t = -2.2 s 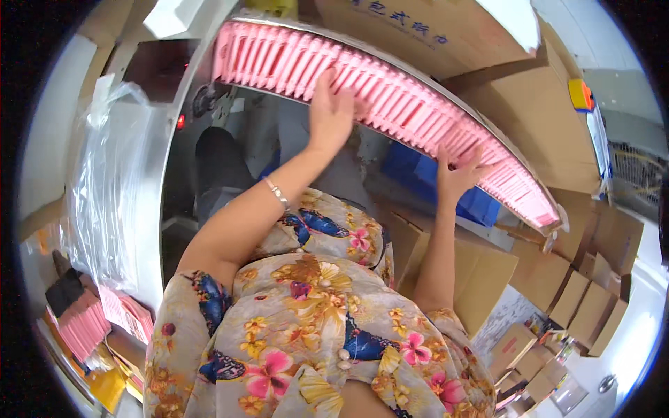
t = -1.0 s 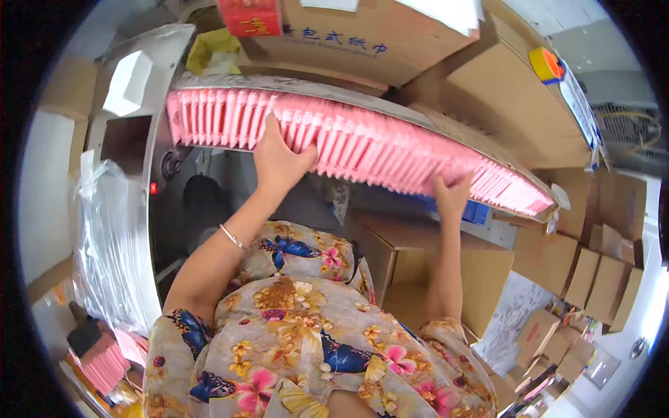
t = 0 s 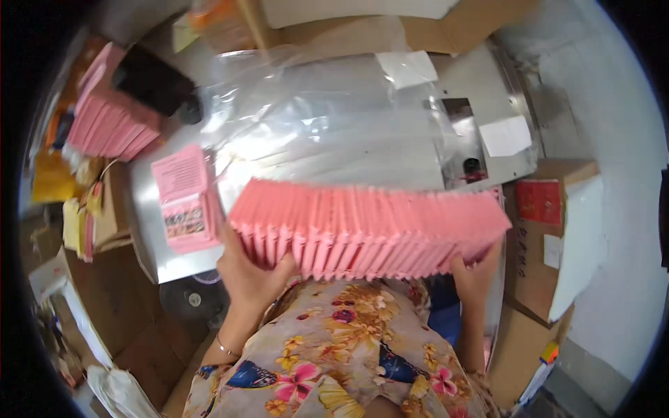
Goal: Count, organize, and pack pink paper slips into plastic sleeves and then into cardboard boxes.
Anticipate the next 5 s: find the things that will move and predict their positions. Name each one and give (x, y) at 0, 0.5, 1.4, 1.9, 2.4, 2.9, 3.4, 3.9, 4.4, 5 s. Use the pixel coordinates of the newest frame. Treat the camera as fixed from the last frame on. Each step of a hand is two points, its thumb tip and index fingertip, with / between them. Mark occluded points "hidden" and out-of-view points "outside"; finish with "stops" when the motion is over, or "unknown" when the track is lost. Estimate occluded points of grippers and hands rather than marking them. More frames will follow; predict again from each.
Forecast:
row of pink tissue packs: (366, 230) (346, 204) (329, 187) (325, 130) (323, 89) (324, 92) (293, 80) (392, 109) (502, 270) (502, 270)
row of pink tissue packs: (469, 359) (469, 359) (469, 359) (469, 359) (469, 359) (469, 359) (469, 359) (469, 359) (469, 359) (444, 347)
clear plastic sleeve: (324, 120) (324, 120) (312, 134) (326, 128) (321, 98) (324, 109) (291, 105) (367, 116) (421, 182) (421, 182)
left hand: (287, 251)/(246, 213) (257, 241)/(214, 198) (242, 234)/(211, 217) (233, 234)/(225, 217) (203, 162)/(202, 166) (272, 213)/(273, 194) (221, 166)/(202, 152) (290, 212)/(289, 191) (429, 288)/(442, 287) (448, 311)/(459, 307)
right hand: (458, 252)/(493, 225) (432, 217)/(458, 170) (448, 185)/(454, 162) (440, 164)/(445, 150) (424, 113)/(428, 104) (409, 167)/(415, 153) (392, 121)/(415, 90) (400, 156)/(416, 117) (471, 348)/(478, 341) (457, 383)/(454, 389)

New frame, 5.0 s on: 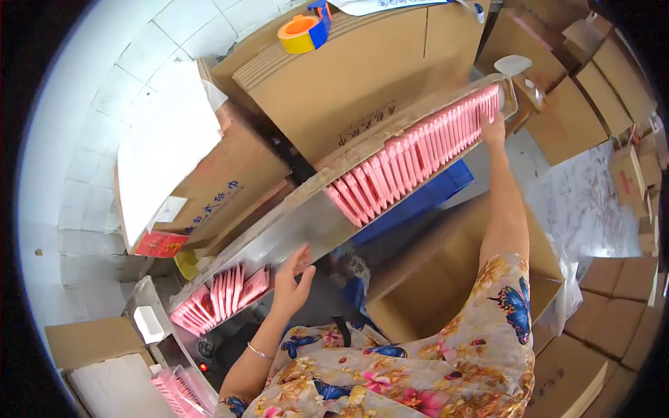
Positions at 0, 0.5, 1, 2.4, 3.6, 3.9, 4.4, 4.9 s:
row of pink tissue packs: (423, 148) (437, 165) (393, 180) (337, 216) (346, 203) (349, 190) (348, 186) (341, 195)
left hand: (309, 268)/(304, 246) (342, 246)/(321, 214) (306, 251)/(283, 232) (261, 296)/(235, 284) (364, 258)/(371, 225) (361, 238)/(372, 205) (359, 238)/(368, 210) (385, 248)/(380, 224)
right hand: (475, 109)/(488, 105) (499, 94)/(499, 94) (469, 100)/(476, 91) (422, 126)/(435, 120) (394, 155)/(417, 122) (411, 158)/(431, 131) (401, 168)/(422, 130) (405, 175)/(395, 158)

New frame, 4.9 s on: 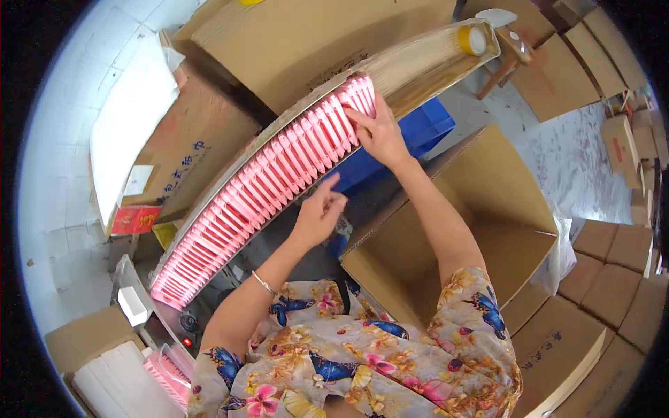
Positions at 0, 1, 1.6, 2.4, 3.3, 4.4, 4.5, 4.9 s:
row of pink tissue packs: (298, 152) (300, 151) (298, 155) (289, 157) (301, 150) (310, 158) (312, 162) (295, 170)
left hand: (342, 200)/(336, 176) (362, 181)/(332, 151) (319, 183)/(306, 170) (294, 202)/(259, 190) (260, 213)/(234, 206) (274, 206)/(239, 203) (276, 212)/(236, 205) (253, 240)/(204, 222)
right hand: (361, 126)/(348, 110) (331, 145)/(351, 97) (338, 139)/(358, 96) (344, 135)/(366, 90) (366, 107)/(388, 75) (374, 123)/(386, 86) (385, 128)/(397, 88) (420, 135)/(442, 85)

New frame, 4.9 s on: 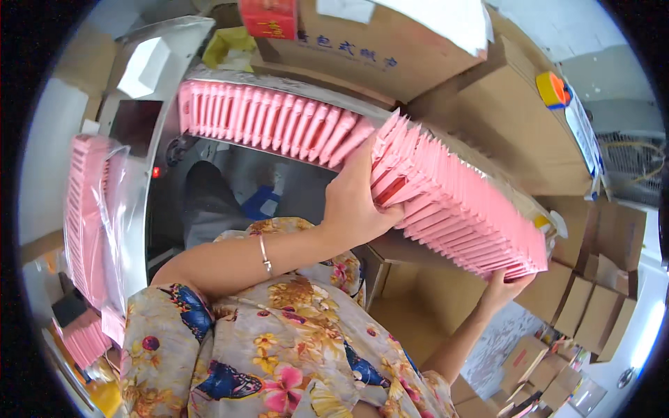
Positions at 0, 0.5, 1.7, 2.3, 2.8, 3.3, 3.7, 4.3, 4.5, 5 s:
row of pink tissue packs: (89, 222) (89, 222) (89, 222) (89, 222) (89, 222) (89, 222) (91, 233) (91, 242) (95, 233) (95, 224)
row of pink tissue packs: (460, 204) (222, 230) (146, 273) (134, 265) (135, 268) (127, 269) (122, 271) (129, 271) (138, 266) (132, 246)
clear plastic sleeve: (99, 224) (99, 224) (99, 224) (99, 224) (99, 224) (99, 224) (106, 241) (109, 251) (115, 245) (116, 229)
left hand: (392, 202)/(371, 134) (185, 296)/(140, 285) (155, 330)/(135, 324) (143, 324)/(116, 315) (159, 334)/(128, 325) (146, 330)/(126, 322) (123, 329)/(120, 324) (138, 343)/(129, 334) (154, 349)/(135, 333) (148, 333)/(136, 330)
right hand: (503, 260)/(533, 255) (377, 188)/(432, 134) (179, 209)/(171, 142) (169, 208)/(160, 144) (153, 215)/(133, 148) (139, 207)/(122, 152) (140, 148)/(137, 138) (152, 192)/(162, 164) (174, 181)/(166, 158) (183, 137)/(178, 120)

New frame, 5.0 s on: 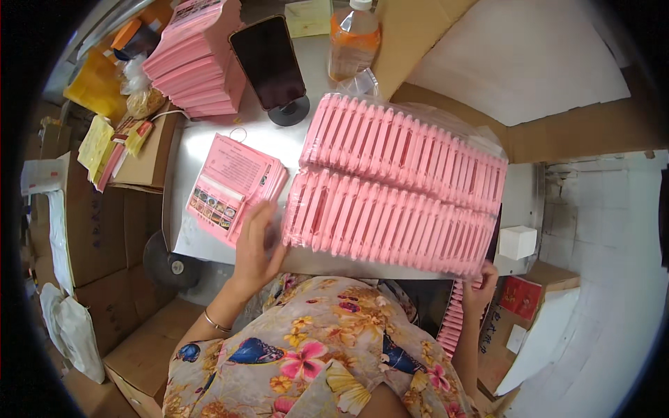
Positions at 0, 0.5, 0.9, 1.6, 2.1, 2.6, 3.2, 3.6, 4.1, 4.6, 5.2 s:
row of pink tissue packs: (406, 152) (404, 158) (409, 163) (417, 129) (418, 142) (421, 144) (408, 223) (419, 249) (412, 234) (434, 254) (440, 256)
row of pink tissue packs: (389, 223) (386, 226) (396, 223) (401, 186) (393, 195) (395, 198) (441, 176) (452, 195) (447, 184) (471, 202) (477, 213)
clear plastic sleeve: (397, 186) (394, 195) (399, 199) (407, 164) (401, 177) (403, 184) (432, 172) (441, 200) (436, 192) (461, 208) (468, 216)
left hand: (284, 238)/(286, 223) (274, 252)/(270, 251) (292, 258)/(289, 251) (315, 224)/(313, 217) (301, 208)/(279, 165) (270, 221)/(267, 198) (204, 7)/(209, 9) (298, 121)/(321, 76) (226, 128)/(228, 126) (183, 107)/(184, 98) (85, 145)/(93, 80)
right hand: (467, 271)/(478, 267) (469, 271)/(473, 277) (465, 274)/(479, 268) (467, 243)/(482, 231) (444, 250)/(480, 231) (471, 256)/(480, 243) (599, 171)/(599, 167) (570, 222)/(577, 193) (566, 211)/(570, 203) (587, 187)/(587, 188) (603, 202)/(619, 185)

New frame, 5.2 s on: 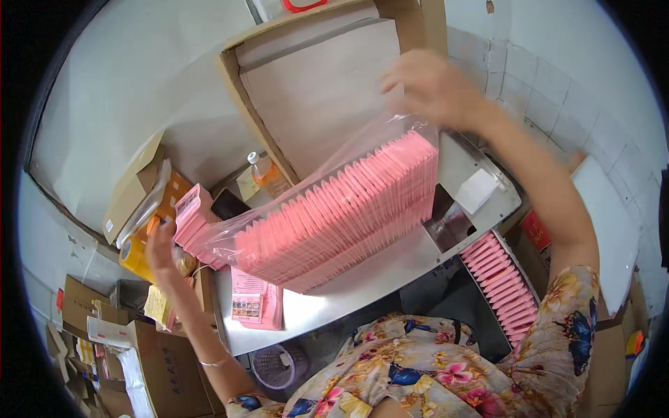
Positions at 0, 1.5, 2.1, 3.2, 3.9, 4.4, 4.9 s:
row of pink tissue packs: (350, 240) (495, 409) (469, 416) (457, 411) (447, 397) hidden hidden
row of pink tissue packs: (340, 201) (538, 408) outside outside (462, 406) (425, 375) (419, 369)
clear plastic sleeve: (337, 207) (533, 417) outside outside (460, 406) (425, 376) (419, 369)
left hand: (160, 251)/(157, 230) (573, 154)/(587, 175) (590, 312)/(585, 331) (483, 375)/(488, 376) (486, 358)/(496, 368) (486, 354)/(495, 365) (486, 348)/(492, 359)
right hand: (400, 102)/(392, 81) outside outside outside outside (430, 379)/(423, 379) (431, 383)/(425, 384)

